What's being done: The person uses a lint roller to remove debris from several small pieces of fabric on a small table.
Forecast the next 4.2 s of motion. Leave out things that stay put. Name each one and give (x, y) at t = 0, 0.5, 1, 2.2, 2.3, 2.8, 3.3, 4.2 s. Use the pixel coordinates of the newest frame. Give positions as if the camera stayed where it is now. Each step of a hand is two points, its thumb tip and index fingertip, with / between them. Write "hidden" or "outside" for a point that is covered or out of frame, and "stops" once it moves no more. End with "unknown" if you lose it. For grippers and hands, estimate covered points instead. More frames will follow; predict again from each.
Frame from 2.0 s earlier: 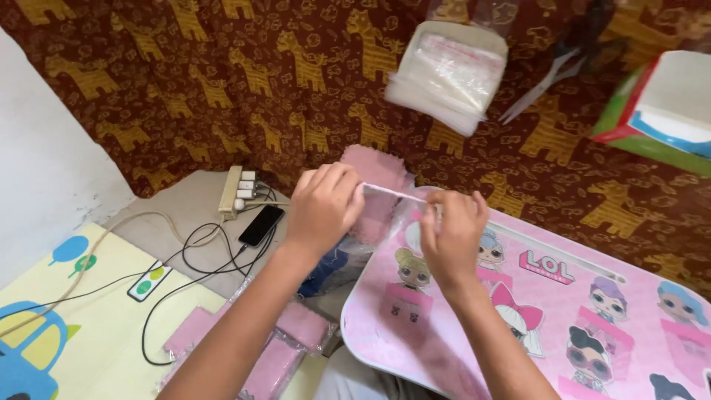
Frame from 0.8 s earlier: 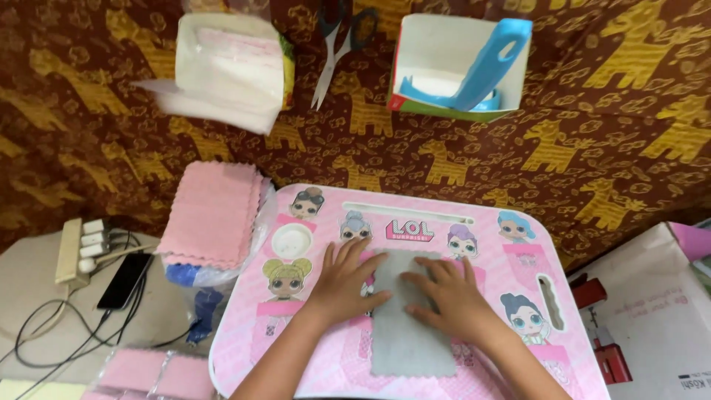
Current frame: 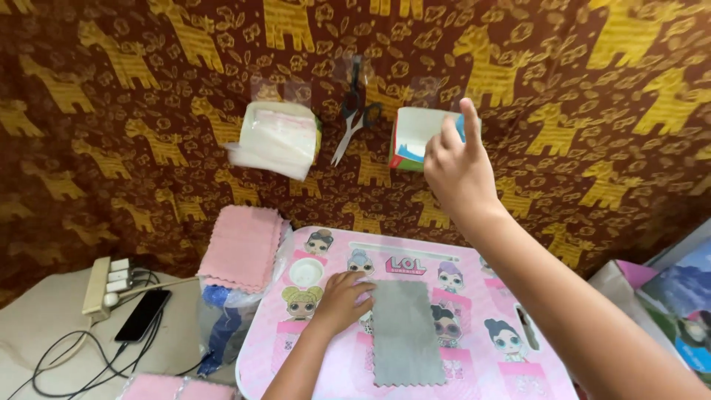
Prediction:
blue lint roller: (442, 144) (475, 200) (426, 361) (420, 352) (410, 301) (433, 388) (395, 309) (434, 391)
left hand: (372, 301)/(373, 288) (363, 299)/(365, 287) (363, 295)/(365, 280) (367, 296)/(369, 279) (365, 296)/(368, 277) (364, 296)/(368, 279) (351, 280)/(352, 259) (364, 295)/(362, 277)
right hand: (451, 158)/(449, 149) (498, 241)/(511, 232) (445, 395)/(441, 374) (419, 366)/(412, 348) (411, 311)/(403, 301) (430, 368)/(419, 357) (402, 321)/(390, 311) outside

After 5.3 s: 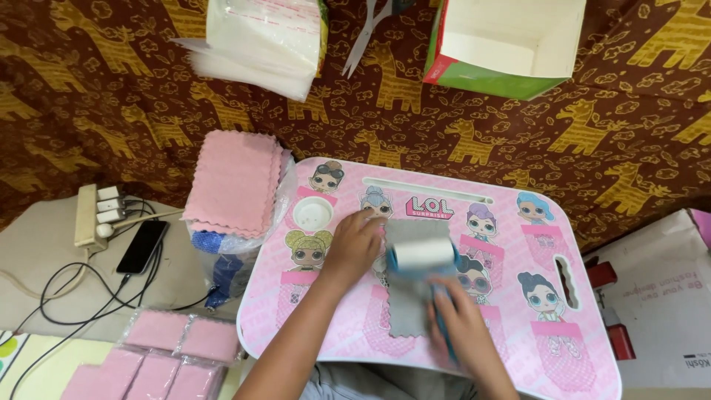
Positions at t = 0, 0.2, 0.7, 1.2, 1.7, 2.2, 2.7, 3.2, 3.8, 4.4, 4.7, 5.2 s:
blue lint roller: (427, 270) (417, 230) (452, 354) (439, 227) (452, 332) (423, 264) (425, 275) (434, 306) (431, 285) (438, 259) (437, 224) (453, 332)
left hand: (379, 236)/(384, 219) (367, 225)/(379, 207) (390, 248)/(390, 232) (391, 248)/(392, 229) (388, 245)/(390, 227) (383, 233)/(383, 209) (376, 233)/(381, 215) (383, 243)/(383, 226) (382, 241)/(385, 223) (388, 249)/(388, 232) stops
right hand: (439, 300)/(427, 285) (427, 243)/(414, 238) (465, 391)/(453, 381) (443, 243)/(433, 228) (467, 377)/(455, 354) (440, 291)/(425, 277) (442, 308)/(426, 294) (451, 344)/(435, 328) (447, 321)/(432, 305) (443, 289)/(434, 267) (444, 243)/(431, 231) (469, 372)/(452, 351)

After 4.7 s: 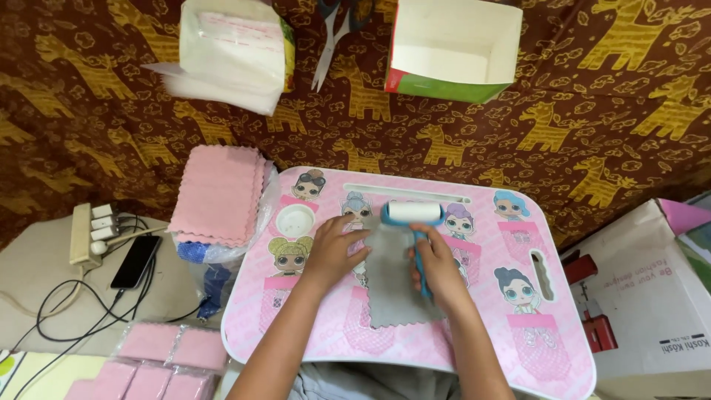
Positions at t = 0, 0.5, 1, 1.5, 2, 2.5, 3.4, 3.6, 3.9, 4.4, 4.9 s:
blue lint roller: (414, 224) (437, 328) (390, 231) (440, 344) (385, 284) (430, 337) (427, 336) (424, 325) (407, 232) (429, 324) (394, 248)
left hand: (369, 251)/(371, 235) (369, 248)/(368, 233) (345, 226)/(351, 211) (368, 248)/(366, 232) (361, 244)/(364, 232) (364, 246)/(364, 230) (366, 250)/(364, 231) (370, 251)/(367, 231) (369, 252)/(368, 230) (367, 246)/(366, 228) (355, 235)/(352, 207)
right hand: (422, 242)/(410, 231) (454, 366)/(437, 346) (404, 245)/(387, 233) (459, 378)/(449, 367) (415, 305)/(395, 298) (449, 371)/(435, 354) (440, 376)/(430, 360) (434, 362)/(424, 346) (412, 249)/(402, 238) (443, 362)/(432, 346) (408, 271)/(394, 258)

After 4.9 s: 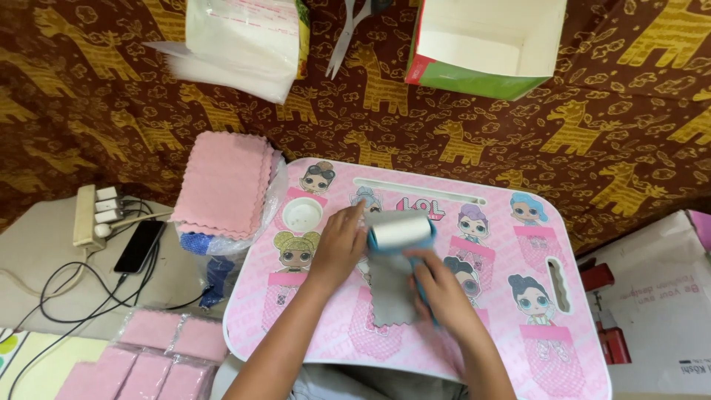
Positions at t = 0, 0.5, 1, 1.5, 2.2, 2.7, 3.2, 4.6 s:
blue lint roller: (405, 246) (417, 294) (403, 272) (397, 254) (415, 245) (426, 286) (410, 271) (378, 221)
left hand: (365, 230)/(363, 200) (364, 238)/(366, 223) (358, 232)/(360, 215) (351, 227)/(359, 209) (371, 244)/(369, 228) (368, 241)/(369, 227) (364, 238)/(366, 222) (333, 211)/(341, 201)
right hand: (419, 270)/(404, 255) (433, 331)/(419, 316) (421, 300)/(405, 288) (413, 285)/(398, 274) (421, 270)/(411, 252) (435, 324)/(423, 306) (427, 298)/(411, 285) (390, 238)/(376, 229)

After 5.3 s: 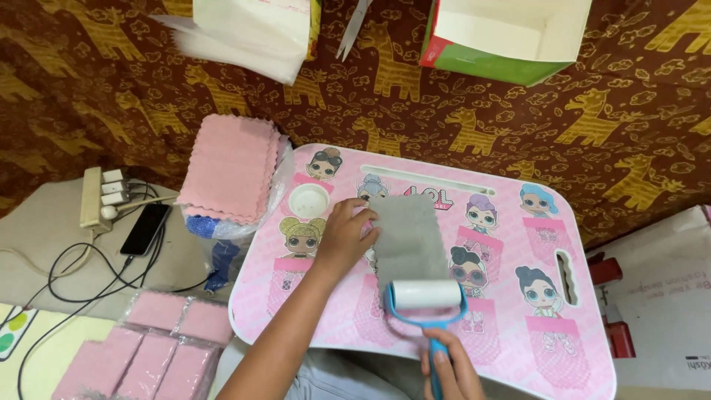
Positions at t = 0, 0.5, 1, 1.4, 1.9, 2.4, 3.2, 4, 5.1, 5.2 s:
pink and grey scalloped cloth: (410, 251) (410, 251) (410, 251) (410, 251) (410, 251) (410, 251) (410, 251) (415, 260) (414, 264) (417, 272)
blue lint roller: (428, 311) (399, 209) (431, 317) (419, 212) (435, 295) (620, 277) (515, 30) (511, 55) stops
left hand: (376, 231)/(375, 219) (354, 213)/(365, 194) (379, 236)/(376, 219) (371, 226)/(375, 212) (382, 232)/(379, 214) (389, 247)/(386, 223) (379, 235)/(381, 224) (373, 213)/(374, 201) (378, 226)/(378, 224) (380, 243)/(378, 242)
right hand: (438, 354)/(427, 332) (411, 223)/(397, 216) (441, 357)/(432, 336) (424, 224)/(413, 216) (446, 331)/(435, 313) (593, 346)/(644, 325) (503, 80)/(462, 69) (439, 218)/(433, 204) (469, 238)/(460, 233) (467, 258)/(461, 255)

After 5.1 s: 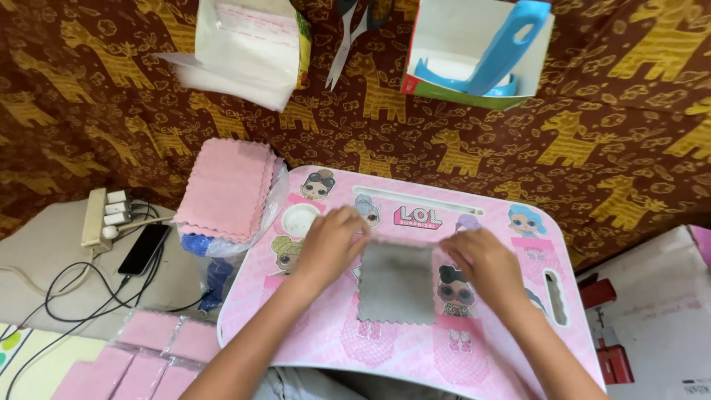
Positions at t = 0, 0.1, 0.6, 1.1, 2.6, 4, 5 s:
pink and grey scalloped cloth: (397, 278) (399, 285) (398, 294) stops
blue lint roller: (480, 76) (480, 76) (480, 76) (480, 76) (469, 61) (409, 276) (403, 265)
left hand: (364, 240)/(364, 239) (365, 257)/(363, 256) (357, 308)/(357, 304) (353, 311)/(356, 308) (375, 289)/(374, 262) (358, 280)/(365, 256) (357, 280)/(367, 250)
right hand: (453, 252)/(444, 248) (451, 273)/(444, 269) (434, 327)/(434, 320) (436, 330)/(433, 320) (498, 90)/(461, 63) (428, 302)/(422, 285) (435, 279)/(417, 269)

